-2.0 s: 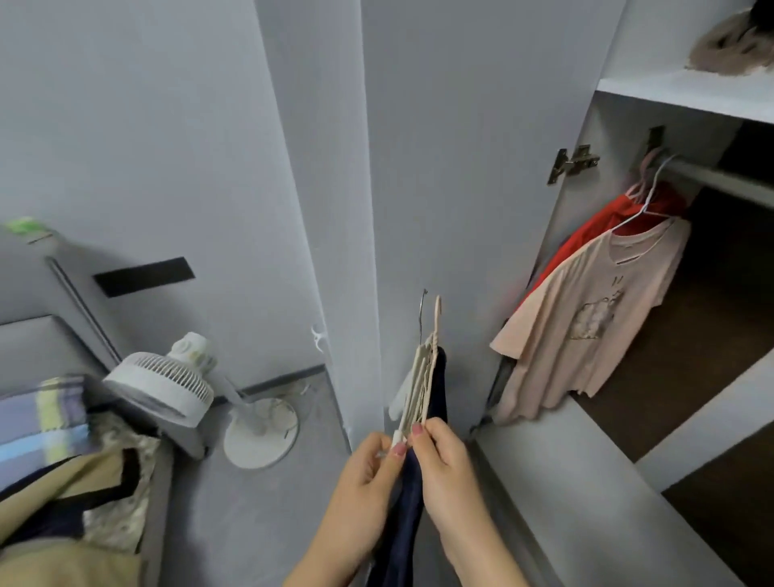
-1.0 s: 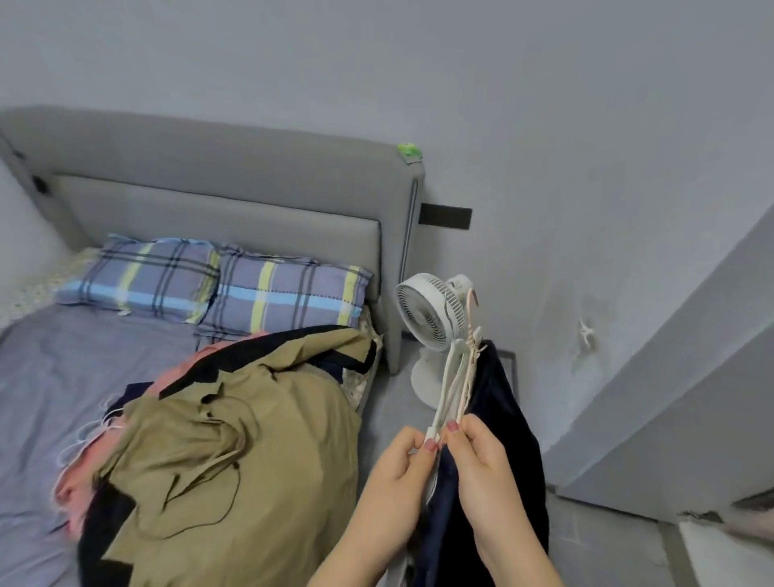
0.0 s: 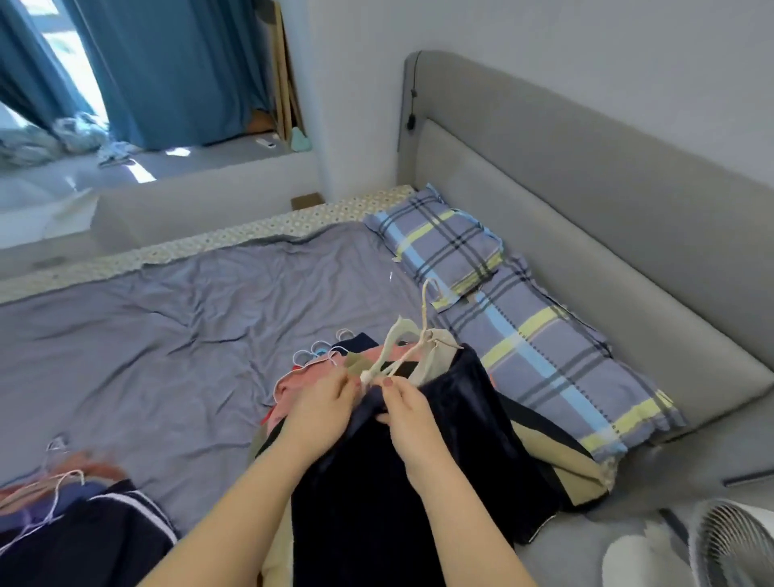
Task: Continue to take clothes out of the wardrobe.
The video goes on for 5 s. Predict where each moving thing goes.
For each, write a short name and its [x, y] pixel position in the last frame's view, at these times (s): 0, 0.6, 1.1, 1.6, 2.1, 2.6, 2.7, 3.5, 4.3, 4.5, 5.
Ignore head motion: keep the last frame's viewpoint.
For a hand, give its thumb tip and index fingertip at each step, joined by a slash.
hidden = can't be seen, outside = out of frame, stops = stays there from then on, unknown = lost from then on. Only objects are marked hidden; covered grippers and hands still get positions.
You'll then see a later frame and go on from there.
navy velvet clothes on cream hangers: [387, 484] [368, 488] [428, 502] stops
left hand: [355, 379]/[360, 393] [299, 405]/[310, 416] [409, 568]/outside outside unknown
right hand: [381, 382]/[366, 395] [383, 398]/[363, 406] outside unknown

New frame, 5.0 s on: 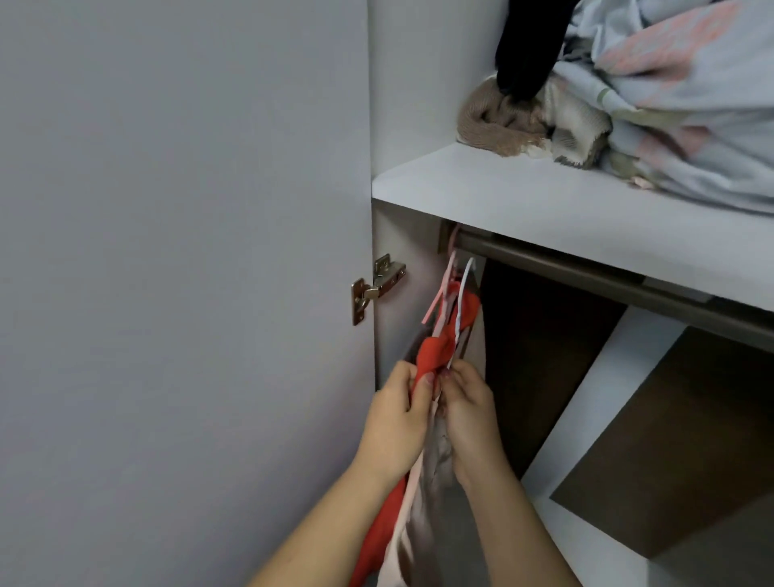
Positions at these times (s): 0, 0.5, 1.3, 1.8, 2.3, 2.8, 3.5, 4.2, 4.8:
pink T-shirt and red top on hangers: [421, 466] [415, 568] outside hidden hidden hidden hidden hidden hidden
left hand: [429, 372]/[427, 388] [399, 541]/[400, 561] unknown
right hand: [441, 377]/[430, 359] [414, 530]/[399, 508] outside unknown

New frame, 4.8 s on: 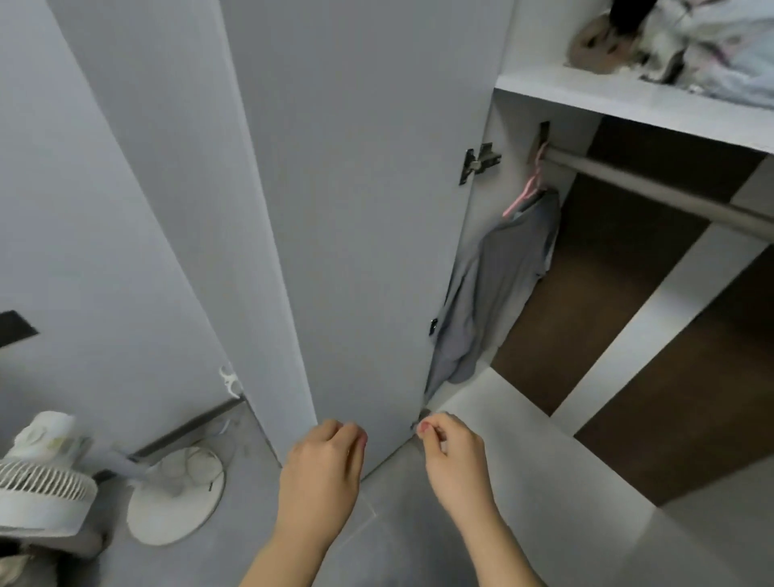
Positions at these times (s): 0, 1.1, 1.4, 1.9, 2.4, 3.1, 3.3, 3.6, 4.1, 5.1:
gray shirt on pink hanger: [493, 284] [492, 301] [486, 310] [492, 306] [460, 366] [384, 417] [334, 476] outside outside outside
left hand: [360, 445]/[361, 452] [499, 233]/[491, 220] [514, 220]/[503, 222] [526, 191]/[512, 200] [463, 266]/[452, 275] [336, 424]/[324, 445] [257, 522]/[256, 548] outside unknown
right hand: [426, 429]/[418, 439] [542, 272]/[536, 270] [566, 256]/[558, 256] [549, 253]/[542, 255] [481, 271]/[473, 270] [332, 395]/[331, 412] [250, 486]/[246, 508] outside unknown

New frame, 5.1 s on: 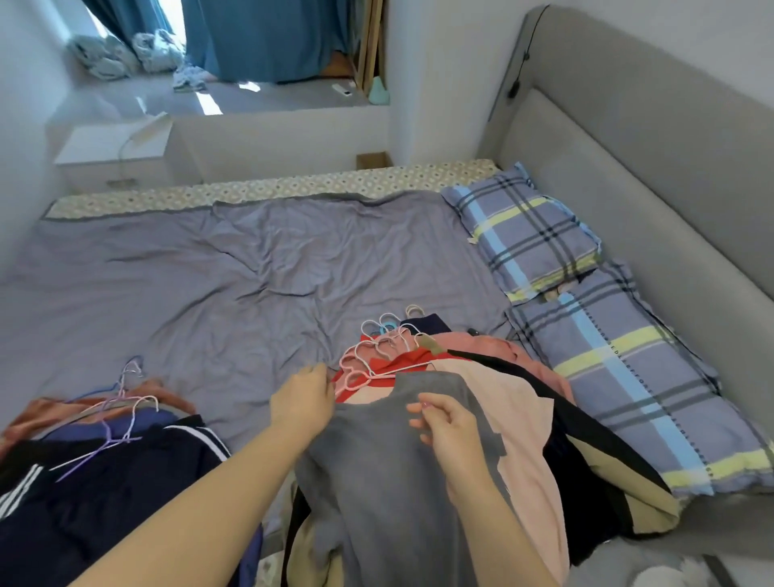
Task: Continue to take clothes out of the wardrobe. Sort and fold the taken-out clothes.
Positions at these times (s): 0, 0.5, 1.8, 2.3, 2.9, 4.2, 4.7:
gray shirt on pink hanger: [393, 484] [256, 454] stops
navy white-striped shorts on purple and white hangers: [115, 502] [115, 502] [115, 502] [115, 502] [111, 505] outside hidden
left hand: [328, 379]/[324, 382] [225, 458]/[223, 473] outside [67, 464]/[50, 463] [107, 455]/[88, 465] outside outside
right hand: [428, 407]/[417, 396] [345, 446]/[333, 457] [102, 515]/[117, 494] [134, 440]/[150, 427] [144, 444]/[155, 443] outside/[2, 486] outside

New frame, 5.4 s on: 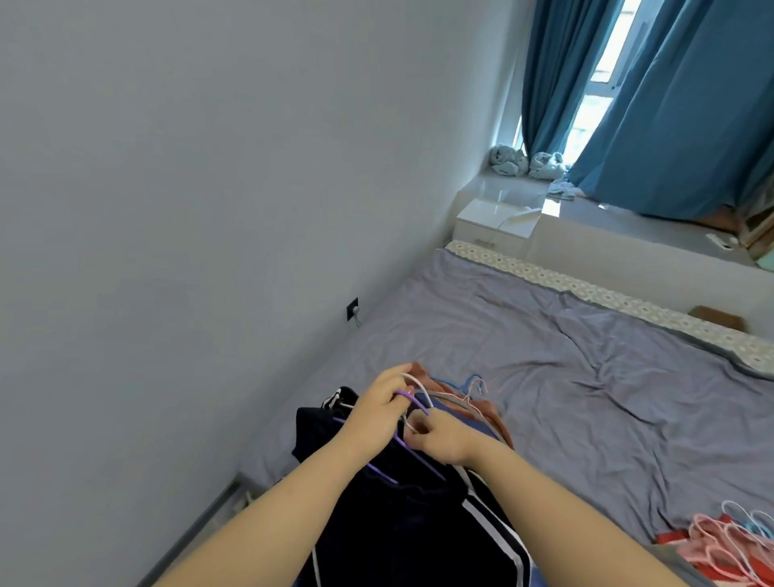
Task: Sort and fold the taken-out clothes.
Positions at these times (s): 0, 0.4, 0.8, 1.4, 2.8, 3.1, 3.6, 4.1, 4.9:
navy white-striped shorts on purple and white hangers: [399, 514] [439, 566] outside hidden hidden hidden hidden hidden hidden
left hand: [400, 398]/[414, 403] [422, 421]/[430, 440] outside unknown
right hand: [410, 436]/[418, 441] [421, 507]/[427, 501] outside unknown

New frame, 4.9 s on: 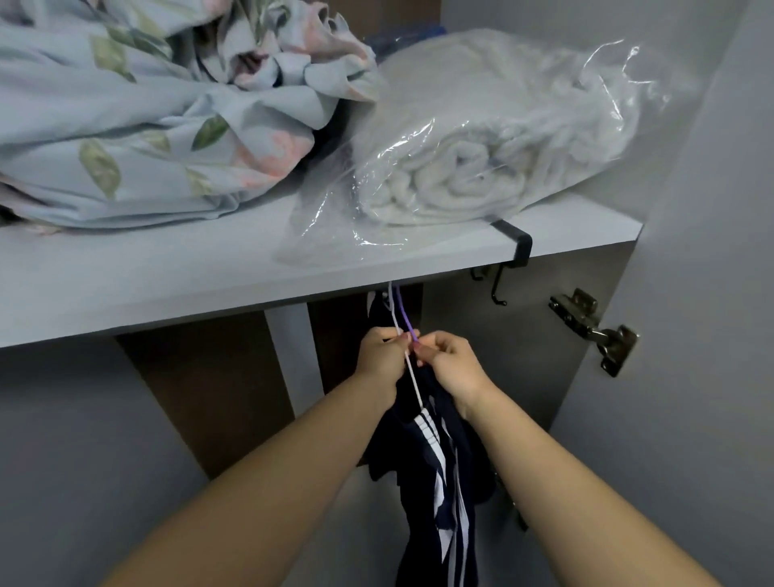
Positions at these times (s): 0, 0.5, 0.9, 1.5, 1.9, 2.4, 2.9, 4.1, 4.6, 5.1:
navy white-striped shorts on purple and white hangers: [429, 448] [409, 454] [417, 463] [491, 446] [482, 434] [492, 447] [510, 515] hidden hidden hidden
left hand: [408, 339]/[410, 336] [390, 378]/[369, 326] [400, 379]/[382, 321] [475, 351]/[469, 320] [465, 344]/[459, 302] [474, 367]/[473, 351] [501, 429]/[500, 439] unknown
right hand: [415, 345]/[414, 355] [418, 363]/[410, 371] [431, 367]/[420, 374] [505, 357]/[492, 355] [503, 358]/[499, 347] [510, 367]/[516, 340] [561, 435]/[566, 436] unknown

